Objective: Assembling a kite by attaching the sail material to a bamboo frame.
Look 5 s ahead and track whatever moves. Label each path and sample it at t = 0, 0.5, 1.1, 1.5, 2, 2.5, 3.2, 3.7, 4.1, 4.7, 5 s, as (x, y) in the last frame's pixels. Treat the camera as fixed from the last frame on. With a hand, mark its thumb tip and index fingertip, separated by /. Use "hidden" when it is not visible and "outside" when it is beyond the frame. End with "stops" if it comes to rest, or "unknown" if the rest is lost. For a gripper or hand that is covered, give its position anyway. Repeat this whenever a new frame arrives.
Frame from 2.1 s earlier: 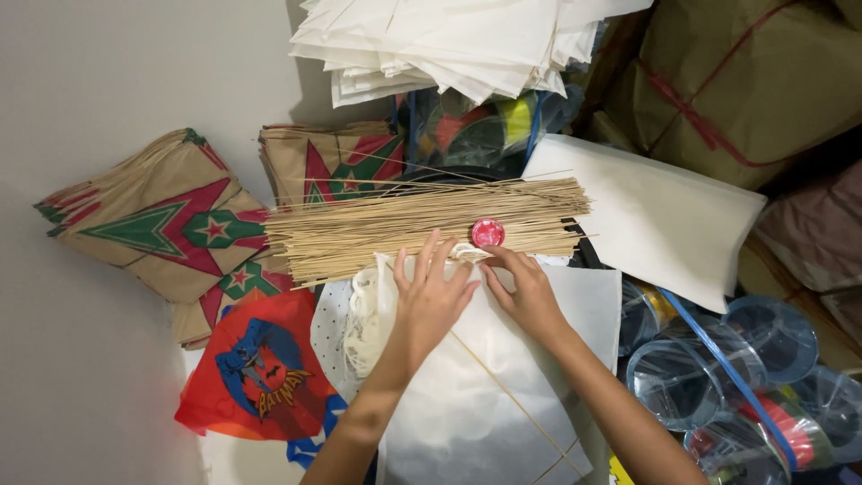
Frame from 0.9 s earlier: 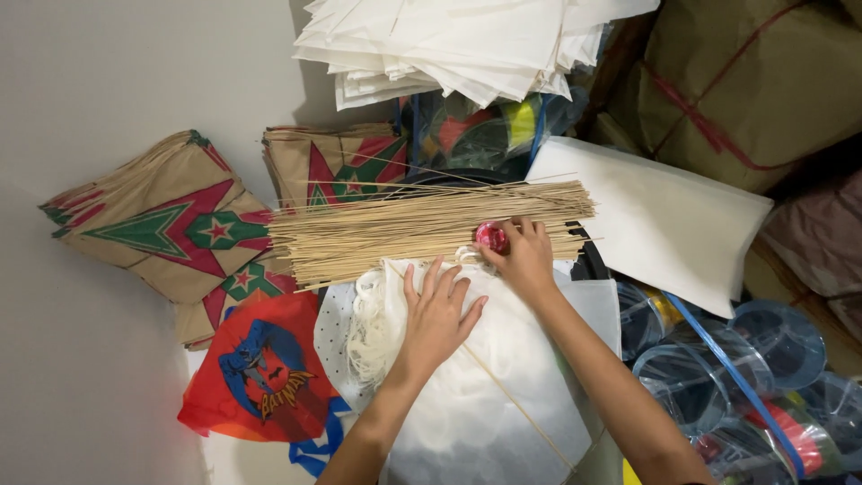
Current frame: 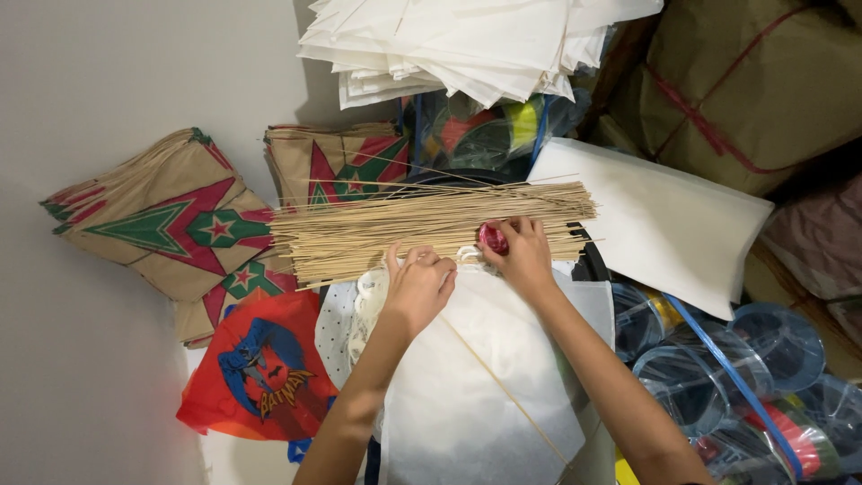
left hand: (452, 278)/(452, 274) (454, 271)/(450, 274) (454, 268)/(454, 268) (452, 257)/(453, 269) (450, 262)/(452, 270) (445, 265)/(453, 267) (446, 269)/(454, 266) (442, 266)/(455, 266) (435, 282)/(458, 265) stops
right hand: (481, 248)/(491, 227) (494, 247)/(500, 228) (468, 294)/(463, 275) (464, 293)/(456, 276) (462, 295)/(453, 277) (463, 298)/(451, 281) (476, 296)/(474, 280) (457, 304)/(448, 281) (456, 305)/(448, 281) (475, 304)/(467, 281) (482, 302)/(476, 282)

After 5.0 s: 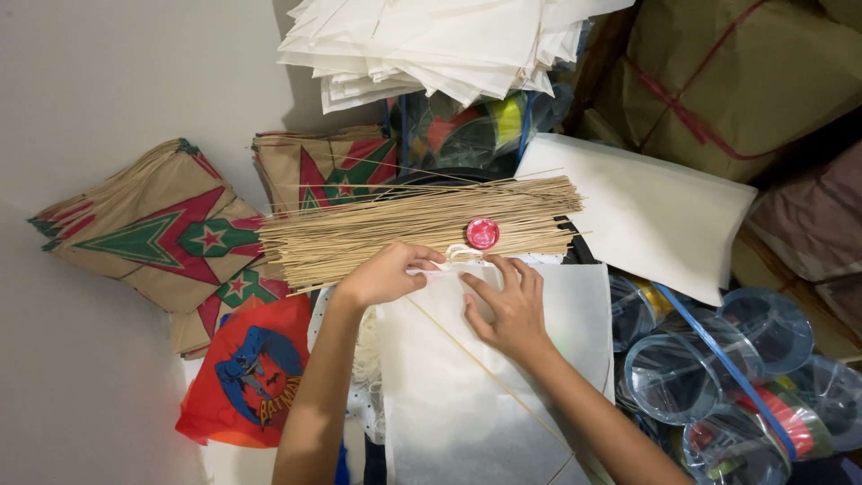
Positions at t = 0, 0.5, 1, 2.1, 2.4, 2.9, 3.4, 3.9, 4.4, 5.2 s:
white kite sail with bamboo frame: (494, 373) (494, 373) (495, 372) (492, 374) (492, 373) (485, 371) (468, 372) (466, 372) (461, 367) (459, 365)
left hand: (423, 281)/(445, 263) (430, 283)/(447, 262) (433, 284)/(442, 260) (442, 268)/(448, 266) (439, 274)/(449, 267) (429, 272)/(437, 268) (406, 265)/(410, 262) (429, 261)/(428, 265) (433, 262)/(437, 263) (418, 257)/(422, 256)
right hand: (469, 298)/(462, 280) (468, 273)/(461, 245) (464, 272)/(453, 249) (468, 278)/(458, 262) (466, 282)/(461, 258) (477, 266)/(471, 244) (475, 270)/(467, 246) (489, 249)/(500, 233) (468, 246)/(478, 226) (469, 243)/(478, 226)

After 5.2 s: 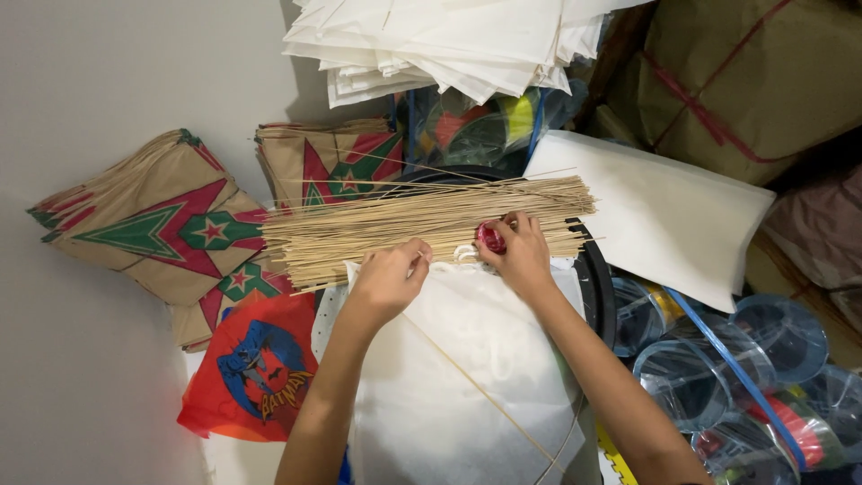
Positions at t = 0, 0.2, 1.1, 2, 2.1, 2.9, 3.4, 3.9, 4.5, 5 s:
left hand: (428, 262)/(431, 260) (427, 265)/(430, 266) (428, 288)/(442, 276) (433, 288)/(457, 275) (433, 289)/(458, 275) (432, 289)/(460, 273) (432, 289)/(458, 273) (430, 289)/(455, 273) (432, 292)/(451, 274) (457, 282)/(459, 277)
right hand: (478, 245)/(488, 228) (482, 249)/(488, 229) (465, 294)/(454, 286) (471, 293)/(461, 285) (464, 296)/(454, 287) (459, 301)/(451, 289) (480, 298)/(472, 288) (482, 284)/(474, 260) (483, 277)/(473, 252) (485, 280)/(474, 252)

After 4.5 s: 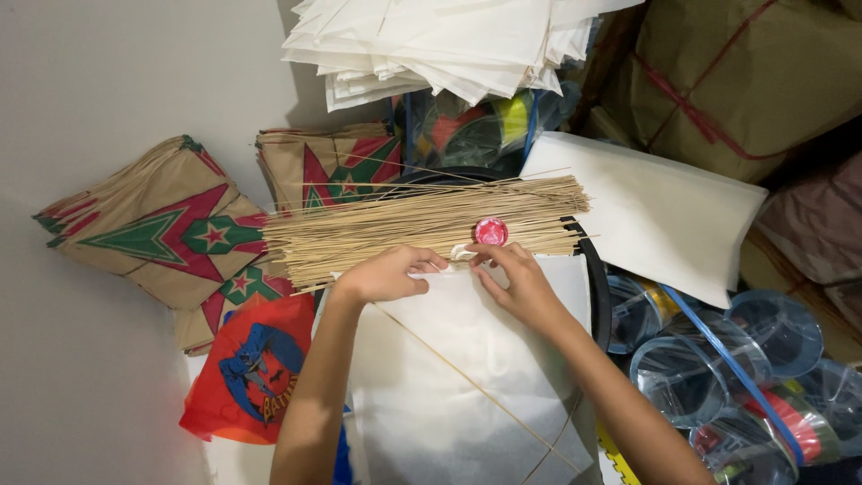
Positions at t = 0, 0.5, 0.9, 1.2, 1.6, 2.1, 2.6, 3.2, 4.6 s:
left hand: (427, 287)/(446, 270) (452, 278)/(454, 274) (452, 269)/(453, 269) (453, 269)/(454, 269) (455, 268)/(456, 267) (449, 266)/(445, 275) (440, 272)/(447, 274) (448, 272)/(456, 277) (452, 286)/(455, 289)
right hand: (477, 272)/(467, 248) (479, 276)/(468, 249) (479, 277)/(468, 251) (478, 276)/(469, 250) (478, 274)/(469, 253) (483, 272)/(473, 261) (485, 269)/(476, 260) (501, 271)/(490, 256) (479, 247)/(486, 226)

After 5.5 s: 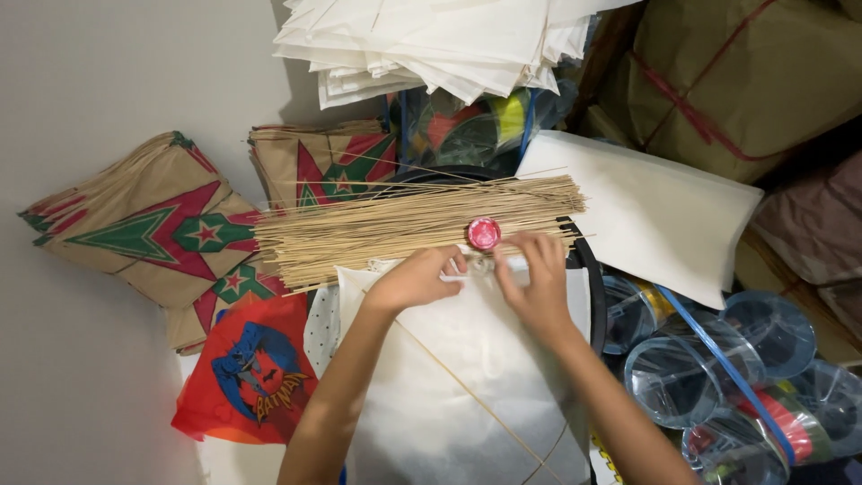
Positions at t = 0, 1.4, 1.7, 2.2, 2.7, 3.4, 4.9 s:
left hand: (459, 287)/(461, 272) (457, 280)/(485, 269) (457, 280)/(484, 268) (458, 274)/(484, 269) (477, 258)/(479, 266) (468, 279)/(476, 279) (451, 271)/(454, 267)
right hand: (498, 257)/(500, 244) (487, 298)/(478, 287) (497, 297)/(489, 287) (505, 279)/(507, 260) (513, 273)/(503, 255) (514, 273)/(504, 262) (470, 250)/(482, 224)

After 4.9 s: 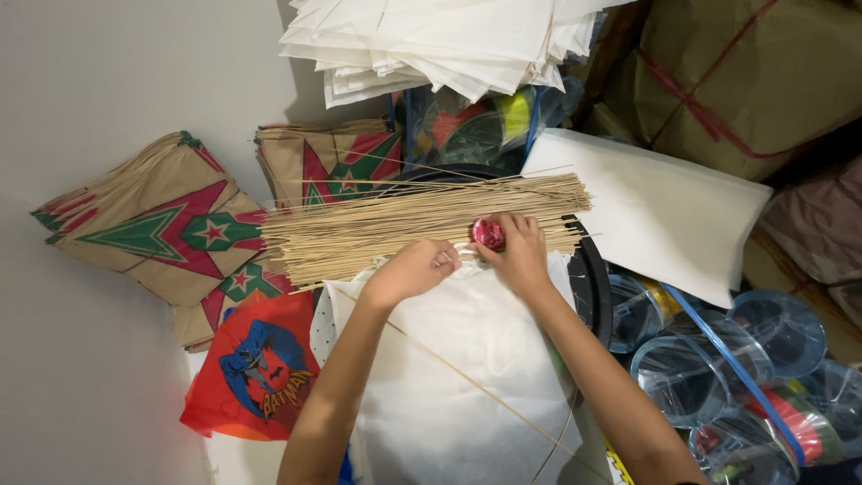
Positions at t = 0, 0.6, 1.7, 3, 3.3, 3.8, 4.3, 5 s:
left hand: (455, 269)/(458, 265) (478, 263)/(493, 268) (470, 277)/(498, 267) (483, 273)/(493, 269) (480, 274)/(489, 272) (467, 271)/(467, 270) (462, 270)/(464, 271) (482, 264)/(483, 268)
right hand: (474, 248)/(486, 222) (506, 290)/(505, 281) (503, 287)/(493, 280) (513, 276)/(505, 251) (518, 260)/(509, 240) (478, 250)/(485, 228) (473, 245)/(480, 227) (504, 228)/(505, 214)

